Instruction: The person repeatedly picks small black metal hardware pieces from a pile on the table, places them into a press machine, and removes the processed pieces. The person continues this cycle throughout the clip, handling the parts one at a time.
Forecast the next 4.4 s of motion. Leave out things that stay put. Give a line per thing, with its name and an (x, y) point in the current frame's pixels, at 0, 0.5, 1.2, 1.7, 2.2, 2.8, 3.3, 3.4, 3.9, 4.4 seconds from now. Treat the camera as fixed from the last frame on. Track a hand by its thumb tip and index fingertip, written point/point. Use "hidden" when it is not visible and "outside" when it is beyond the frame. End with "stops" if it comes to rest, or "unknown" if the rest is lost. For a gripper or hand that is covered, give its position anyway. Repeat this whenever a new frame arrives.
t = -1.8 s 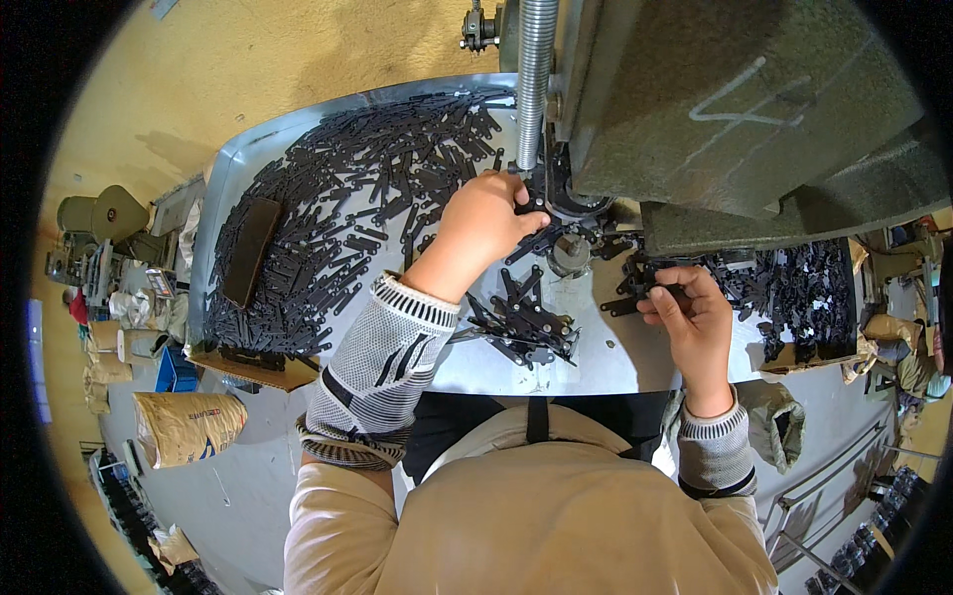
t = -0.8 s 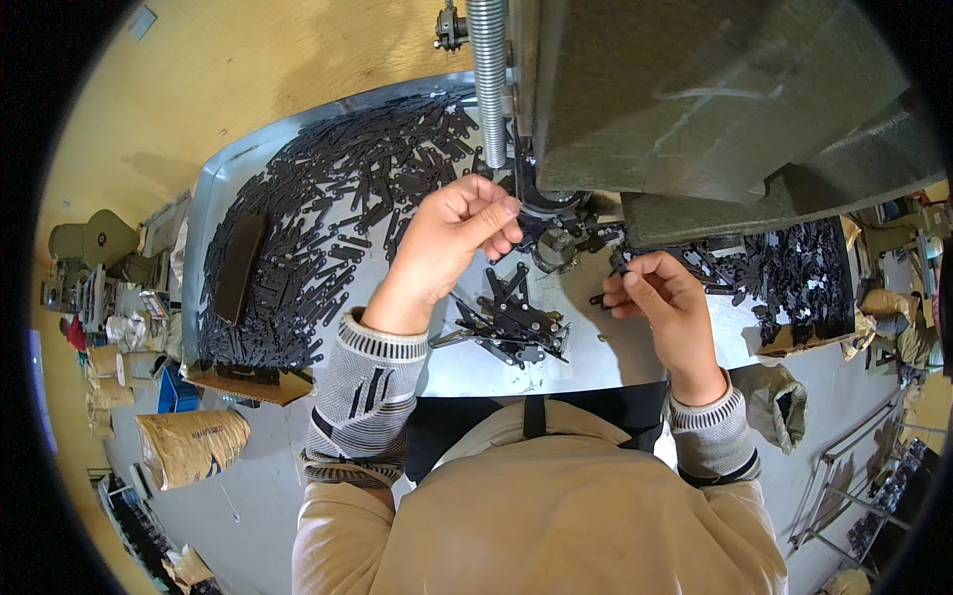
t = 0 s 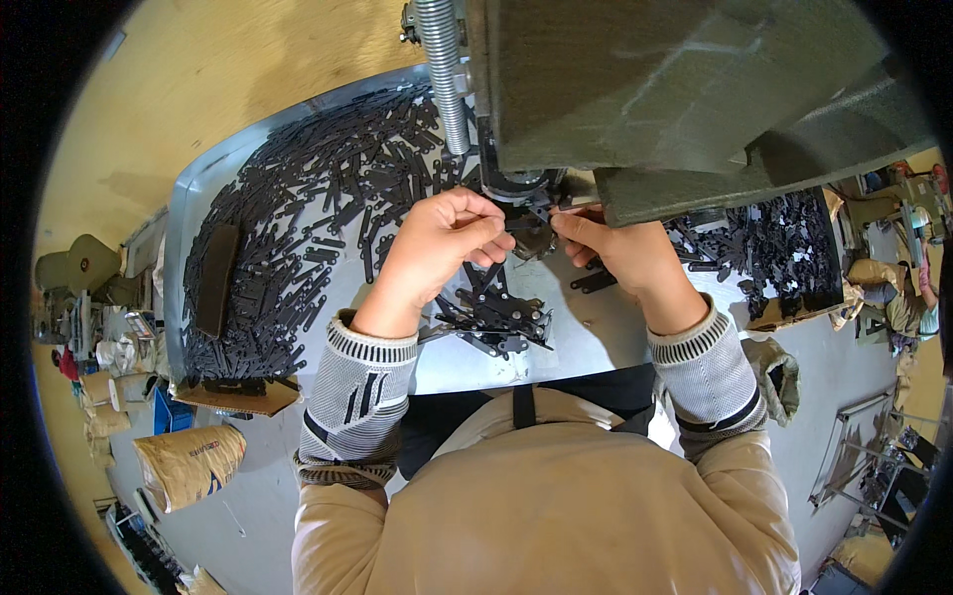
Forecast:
black metal link arm: (518, 228) (516, 227) (502, 215) (491, 206) (491, 210) (495, 235) hidden hidden hidden hidden
short black metal strip: (548, 220) (541, 226) (534, 224) (528, 223) (537, 222) (532, 227) hidden hidden hidden hidden
black metal link arm: hidden hidden hidden hidden hidden hidden hidden (498, 231) (519, 225) (517, 232)
short black metal strip: hidden hidden hidden hidden hidden hidden (609, 241) (601, 239) (564, 223) (550, 232)
left hand: (503, 218)/(502, 218) (501, 220)/(499, 220) (495, 219)/(495, 222) (456, 192)/(462, 187) (465, 200)/(466, 190) (478, 251)/(461, 243) (475, 251)/(464, 245) (490, 234)/(480, 230) (507, 228)/(498, 223) (502, 223)/(504, 228)
right hand: (556, 219)/(556, 220) (558, 234)/(557, 234) (619, 280)/(613, 255) (596, 258)/(601, 243) (572, 239)/(575, 225) (608, 296)/(612, 285) (620, 246)/(616, 244) (612, 237)/(606, 239) (582, 229)/(573, 221) (570, 232)/(567, 232)

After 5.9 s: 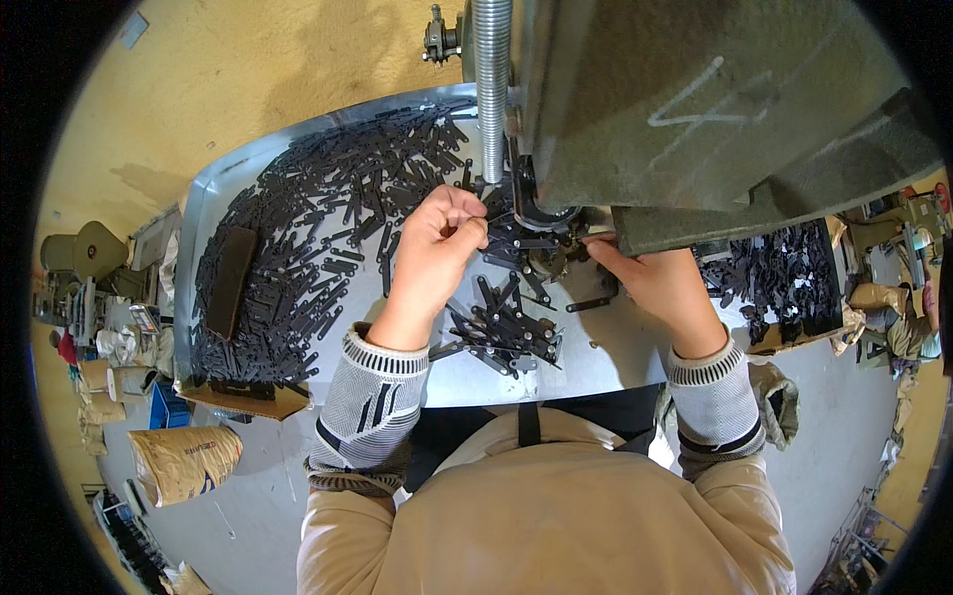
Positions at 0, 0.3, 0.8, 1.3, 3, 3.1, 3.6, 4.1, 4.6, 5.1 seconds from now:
bunch of riveted black metal links: (506, 332) (506, 332) (506, 332) (506, 332) (506, 332) (506, 332) (506, 326) (477, 329) (400, 345) (501, 436)
black metal link arm: (506, 232) (478, 224) (509, 275) hidden hidden hidden hidden hidden hidden hidden
short black metal strip: (548, 244) (515, 241) (536, 289) hidden hidden hidden hidden hidden hidden hidden
flat black metal strip: (588, 305) (587, 304) (607, 300) (627, 296) (624, 386) (638, 390) (632, 432) hidden hidden hidden
left hand: (481, 225)/(480, 214) (468, 229)/(457, 217) (493, 274)/(496, 261) (429, 490)/(390, 461) (483, 215)/(476, 208) (466, 242)/(459, 236) (544, 393)/(570, 333) (534, 393)/(539, 378) (378, 323)/(389, 337) (529, 441)/(513, 429)
right hand: (595, 247)/(602, 233) (605, 308)/(597, 289) (609, 314)/(595, 291) (625, 312)/(625, 298) (623, 374)/(626, 364) (636, 376)/(640, 368) (638, 405)/(643, 398) (639, 407)/(642, 400) (652, 418)/(655, 412) (651, 434)/(654, 427)

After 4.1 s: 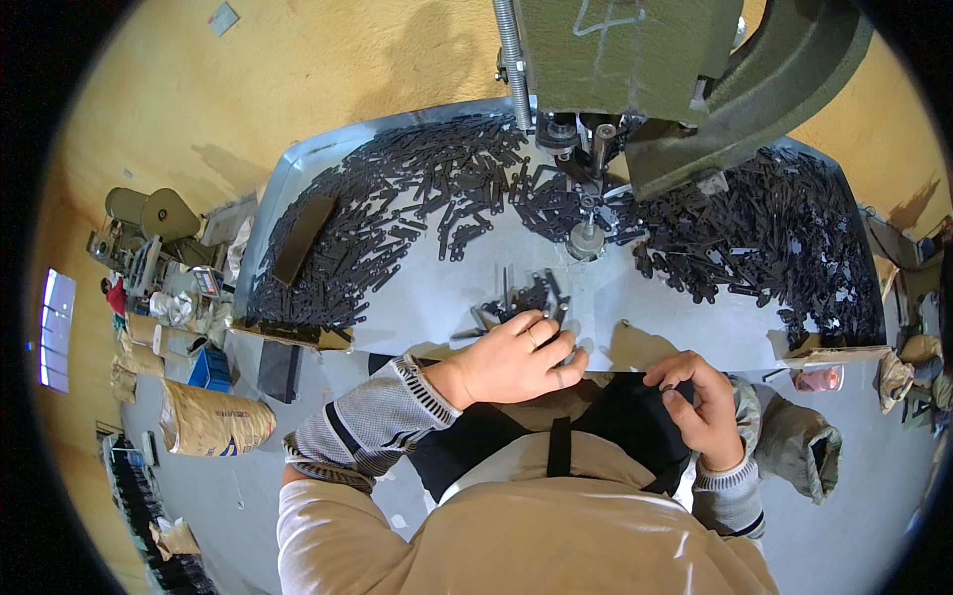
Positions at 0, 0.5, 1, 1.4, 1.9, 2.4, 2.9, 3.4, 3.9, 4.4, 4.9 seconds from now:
bunch of riveted black metal links: (521, 309) (444, 291) (529, 423) hidden hidden hidden hidden hidden hidden hidden hidden
left hand: (566, 375)/(571, 355) (426, 242)/(433, 263) (554, 427)/(540, 410) (516, 388)/(509, 384) (517, 341)/(511, 335) (542, 369)/(540, 354) (523, 245)/(526, 217) (552, 225)/(560, 207) (525, 228)/(536, 211) stops
right hand: (668, 395)/(671, 386) (680, 406)/(683, 399) (678, 423)/(681, 415) (672, 421)/(672, 415) (570, 380)/(573, 374) (583, 369)/(578, 350) (705, 404)/(705, 388) (711, 383)/(711, 371) (670, 296)/(678, 248) (699, 206)/(706, 190) (689, 162)/(699, 143)

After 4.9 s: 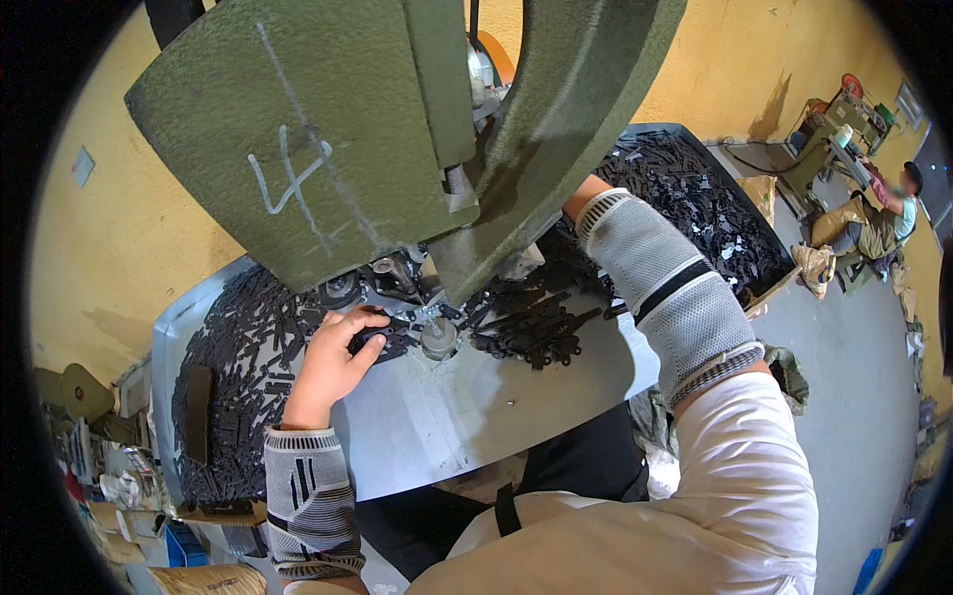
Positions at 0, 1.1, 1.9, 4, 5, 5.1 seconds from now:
left hand: (380, 342)/(382, 322) (388, 347)/(390, 340) (615, 240)/(623, 229) (506, 387)/(505, 374) (515, 393)/(509, 389) (516, 393)/(510, 389)
right hand: (527, 194)/(532, 170) (661, 205)/(681, 201) (650, 223)/(675, 208) (575, 185)/(564, 161) (601, 204)/(595, 175) (604, 207)/(593, 176)

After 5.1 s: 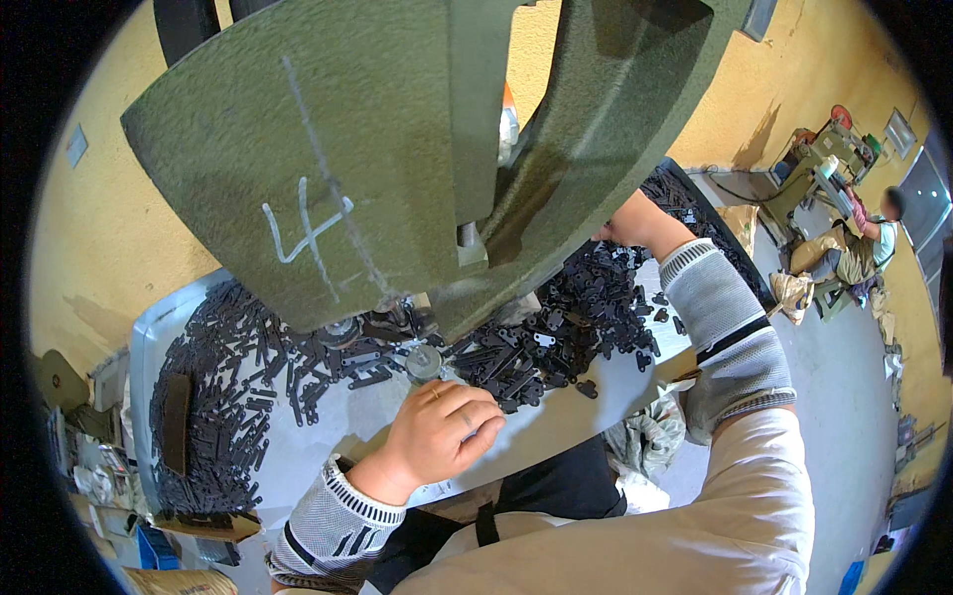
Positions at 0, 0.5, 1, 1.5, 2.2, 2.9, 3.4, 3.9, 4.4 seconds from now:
handful of black metal strips: hidden hidden hidden (595, 210) (570, 200) (574, 206) (566, 241) (570, 235) (553, 288)
left hand: (499, 421)/(494, 418) (502, 425)/(499, 419) (491, 417)/(487, 411) (494, 415)/(486, 410) (473, 415)/(473, 415) (491, 420)/(488, 416) (496, 422)/(491, 418) (499, 418)/(492, 417) (386, 394)/(385, 391)
right hand: (589, 238)/(581, 206) (581, 246)/(584, 216) (578, 200)/(589, 200) (565, 182)/(576, 187) (551, 200)/(549, 203) (555, 213)/(555, 192) (565, 209)/(551, 218) (547, 215)/(543, 224) (540, 250)/(533, 249)

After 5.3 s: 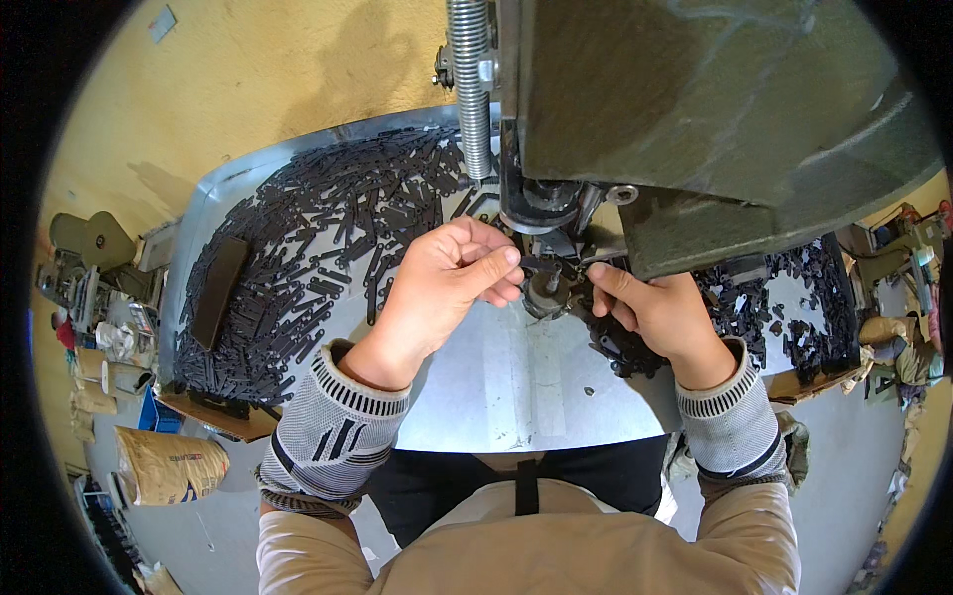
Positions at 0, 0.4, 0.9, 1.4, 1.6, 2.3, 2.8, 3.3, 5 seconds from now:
handful of black metal strips: hidden hidden (654, 285) (637, 360) (664, 320) hidden hidden hidden hidden
black metal link arm: (538, 265) (539, 267) (538, 275) (538, 274) (539, 273) (537, 274) (536, 275) (531, 264) (472, 297)
short black metal strip: (584, 272) (566, 270) (564, 284) (570, 289) (572, 289) (573, 292) (572, 291) (574, 281) hidden
left hand: (512, 250)/(510, 252) (521, 262)/(518, 261) (521, 265)/(518, 268) (518, 265)/(518, 268) (519, 268)/(517, 269) (519, 269)/(518, 273) (520, 270)/(517, 277) (506, 252)/(508, 256) (454, 300)/(451, 296)
right hand: (594, 271)/(598, 294) (580, 279)/(586, 304) (629, 296)/(626, 287) (621, 365)/(625, 340) (638, 338)/(635, 330) (658, 225)/(663, 235) (637, 249)/(643, 251) (615, 265)/(621, 251) (613, 258)/(607, 257)

